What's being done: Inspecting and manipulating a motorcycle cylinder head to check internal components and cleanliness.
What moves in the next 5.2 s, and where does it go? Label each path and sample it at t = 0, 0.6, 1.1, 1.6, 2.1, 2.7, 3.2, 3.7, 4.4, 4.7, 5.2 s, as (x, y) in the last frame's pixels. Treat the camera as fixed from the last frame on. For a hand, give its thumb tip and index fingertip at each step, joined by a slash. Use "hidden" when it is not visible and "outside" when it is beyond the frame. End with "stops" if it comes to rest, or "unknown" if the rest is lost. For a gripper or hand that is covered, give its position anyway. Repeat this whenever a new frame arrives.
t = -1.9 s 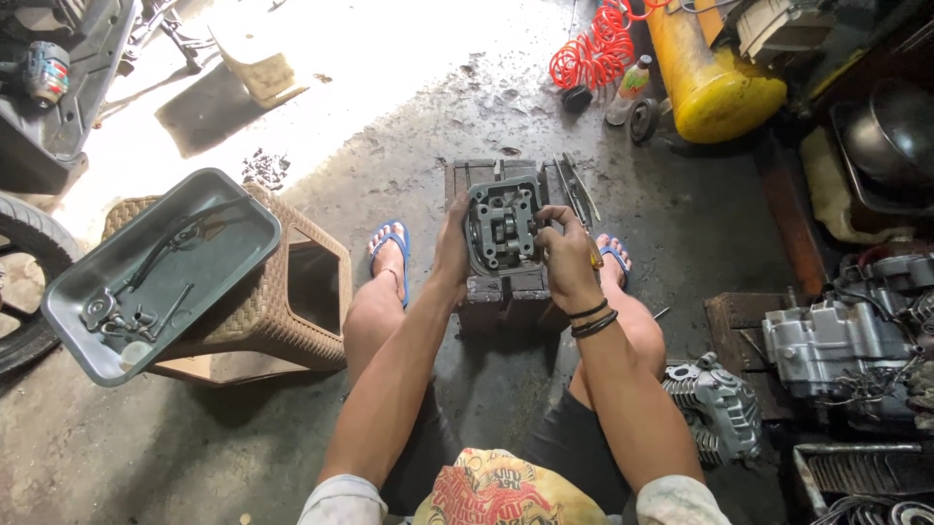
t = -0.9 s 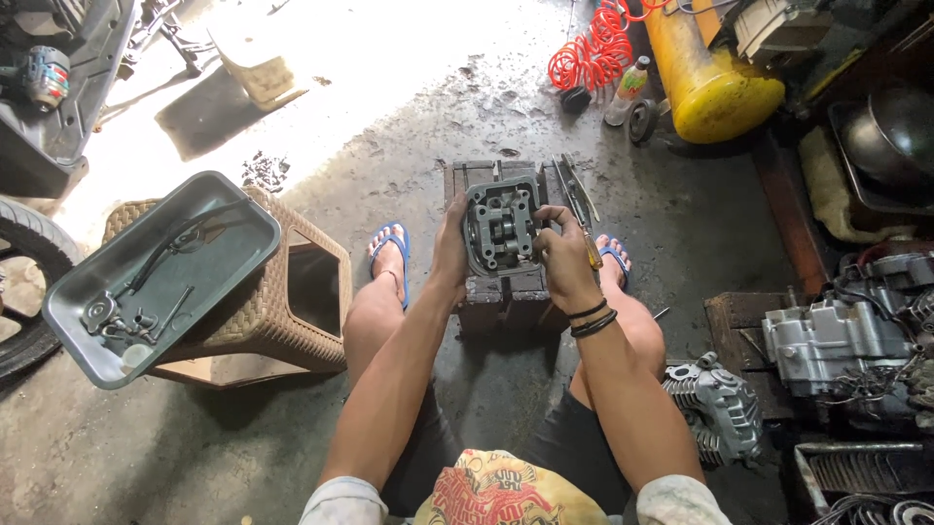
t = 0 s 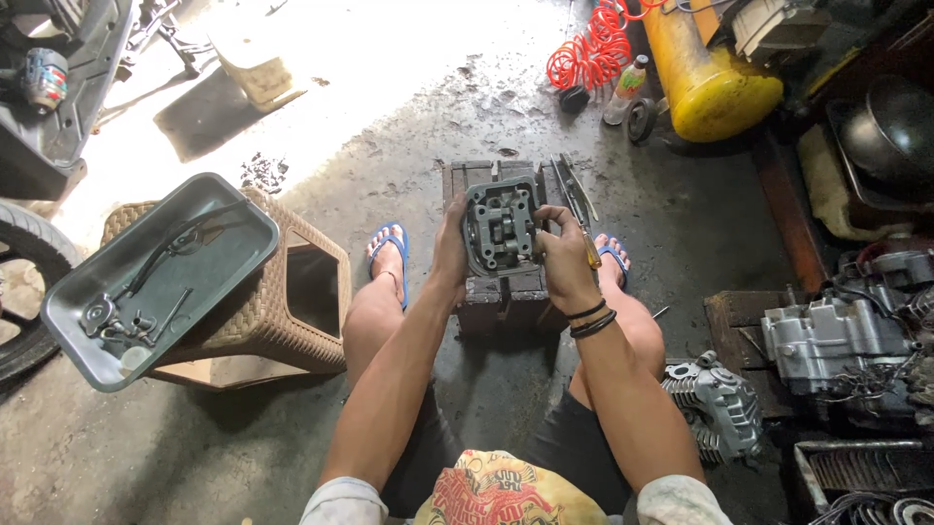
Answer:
right hand: (536, 247)/(537, 219) (537, 236)/(536, 215) (537, 232)/(540, 217) (533, 231)/(534, 216) (533, 227)/(536, 220) (533, 228)/(530, 214) (530, 222)/(530, 215) (536, 216)/(535, 218) (538, 214)/(533, 217) (541, 210)/(532, 220) (533, 213)/(525, 228)

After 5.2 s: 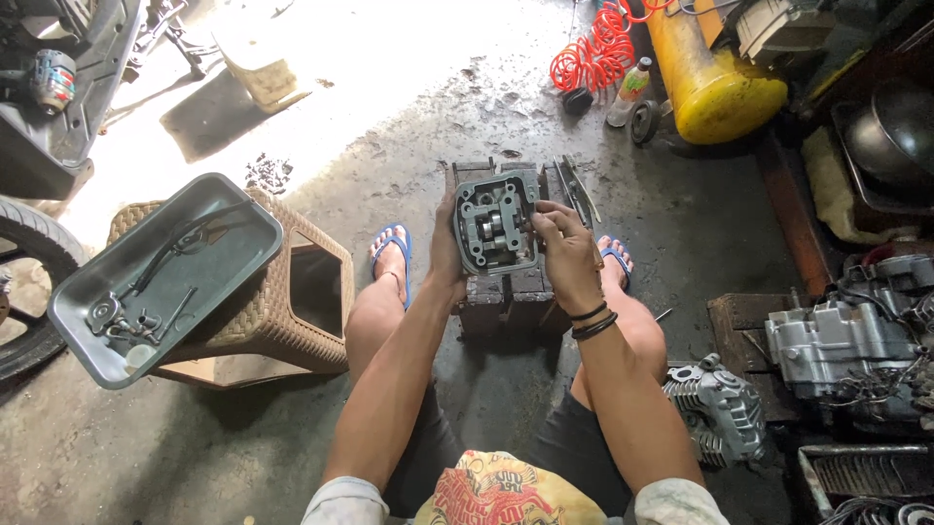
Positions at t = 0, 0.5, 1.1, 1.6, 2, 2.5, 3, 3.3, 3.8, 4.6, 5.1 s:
left hand: (452, 188)/(485, 189) (444, 186)/(481, 188) (449, 189)/(473, 185) (448, 190)/(474, 185) (449, 190)/(478, 184) (455, 193)/(474, 183) (443, 189)/(473, 185) (446, 189)/(474, 185) (443, 191)/(471, 184) (443, 188)/(474, 186) (445, 191)/(463, 184)
right hand: (536, 215)/(528, 229) (552, 207)/(526, 216) (539, 212)/(526, 226) (548, 210)/(527, 216) (545, 211)/(527, 221) (542, 210)/(529, 214) (538, 219)/(521, 212) (527, 222)/(530, 230) (561, 209)/(532, 229) (563, 210)/(533, 213) (564, 207)/(531, 217)

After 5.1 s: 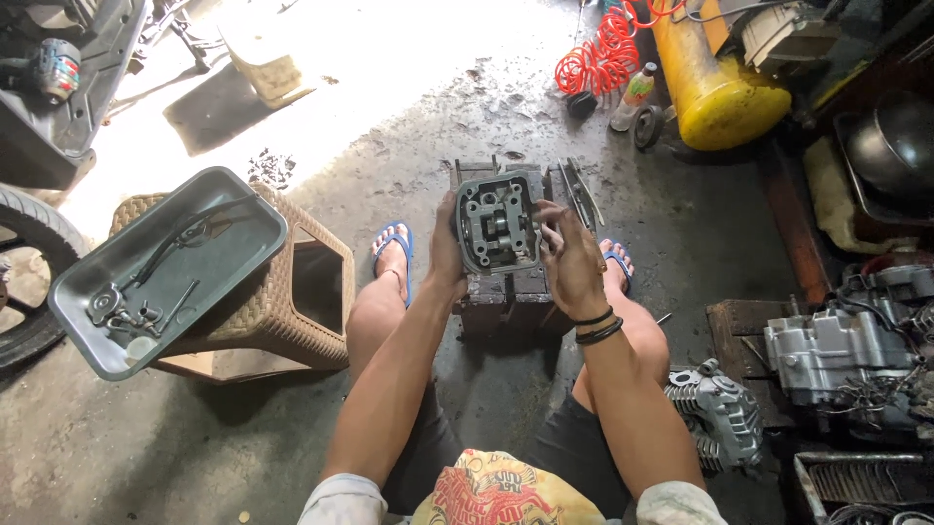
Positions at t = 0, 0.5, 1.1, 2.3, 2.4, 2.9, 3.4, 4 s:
grey metal cylinder head with exposed camshaft: (496, 223) (494, 222) (497, 224) (490, 230) (489, 230) (483, 229) stops
left hand: (452, 190)/(469, 184) (448, 187)/(478, 185) (451, 191)/(481, 188) (435, 204)/(487, 193) (432, 203)/(484, 192) (428, 205)/(476, 193) (419, 196)/(475, 182) (424, 200)/(477, 193)
right hand: (570, 208)/(537, 218) (570, 206)/(539, 234) (567, 212)/(534, 221) (516, 251)/(521, 250) (515, 249)/(520, 250) (513, 254)/(519, 241) (506, 262)/(498, 239) (513, 249)/(507, 226)

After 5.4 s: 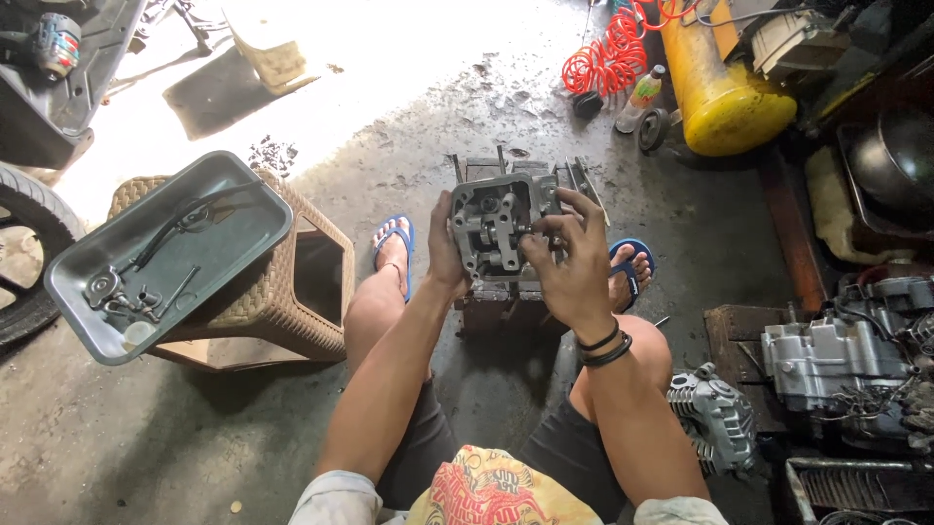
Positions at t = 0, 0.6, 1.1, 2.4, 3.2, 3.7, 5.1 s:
grey metal cylinder head with exposed camshaft: (496, 227) (502, 226) (523, 219) (576, 218) (570, 219) (553, 215) (562, 212)
left hand: (441, 189)/(489, 186) (439, 194)/(471, 193) (485, 173)/(506, 171) (539, 183)/(563, 181) (519, 176)/(540, 174) (508, 177)/(547, 180) (520, 176)/(550, 185)
right hand: (525, 234)/(537, 228) (537, 234)/(542, 226) (556, 235)/(565, 235) (609, 241)/(611, 239) (603, 235)/(610, 232) (577, 243)/(594, 217) (599, 235)/(593, 226)

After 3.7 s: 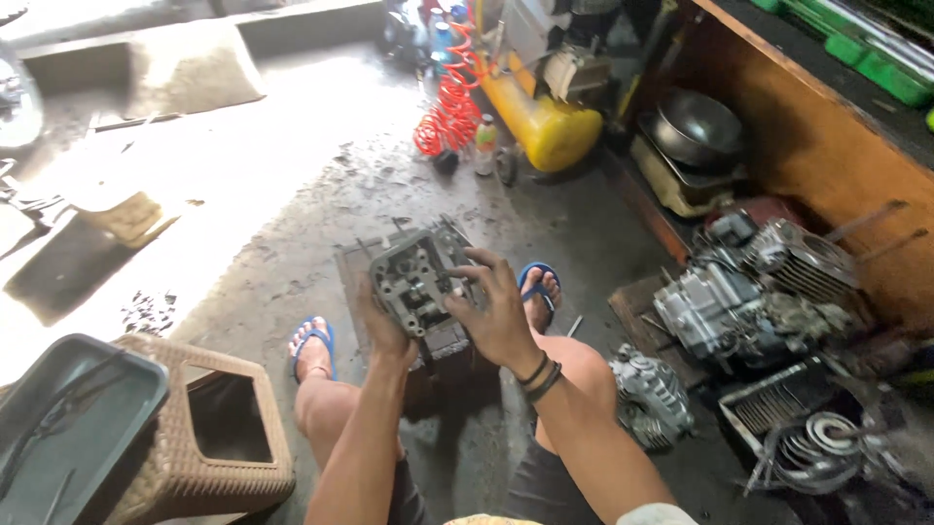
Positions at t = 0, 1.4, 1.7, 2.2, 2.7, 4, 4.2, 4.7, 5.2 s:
left hand: (362, 264)/(406, 251) (371, 260)/(407, 256) (374, 260)/(411, 254) (390, 261)/(417, 270) (384, 262)/(410, 274) (377, 262)/(411, 272) (376, 262)/(410, 270) (376, 266)/(407, 272) (418, 308)/(385, 276)
right hand: (445, 299)/(452, 271) (460, 285)/(455, 278) (450, 295)/(460, 280) (475, 273)/(465, 284) (460, 283)/(460, 272) (481, 275)/(465, 284) (472, 273)/(464, 271) (487, 265)/(474, 263) (470, 280)/(468, 248)

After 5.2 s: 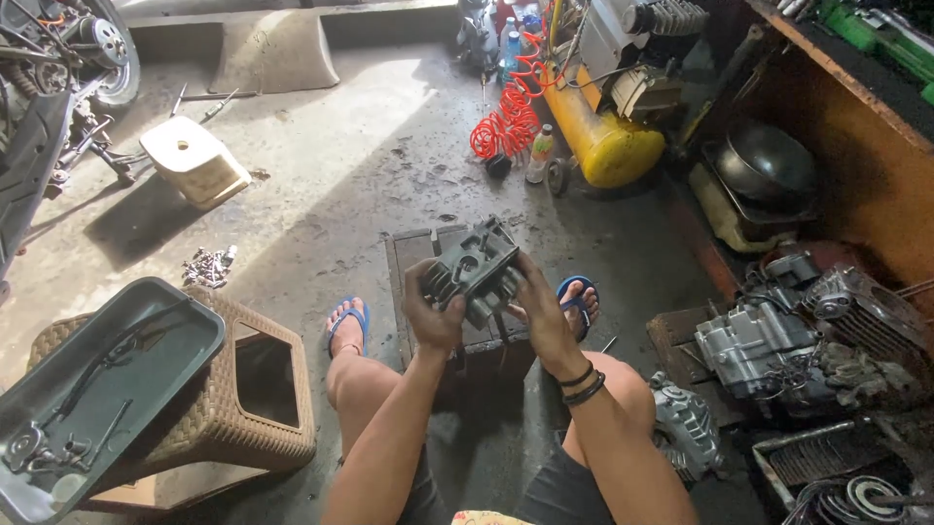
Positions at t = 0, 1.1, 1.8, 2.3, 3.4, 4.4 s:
grey metal cylinder head with exposed camshaft: (473, 270) (421, 310) (416, 307) (407, 300) (377, 362) (830, 413)
left hand: (467, 298)/(438, 264) (423, 373)/(385, 298) (411, 366)/(380, 293) (331, 286)/(378, 271) (314, 333)/(358, 325) (670, 310)/(659, 311)
right hand: (522, 278)/(522, 248) (494, 290)/(457, 266) (491, 301)/(457, 267) (458, 298)/(464, 251) (412, 345)/(400, 324) (888, 432)/(875, 412)

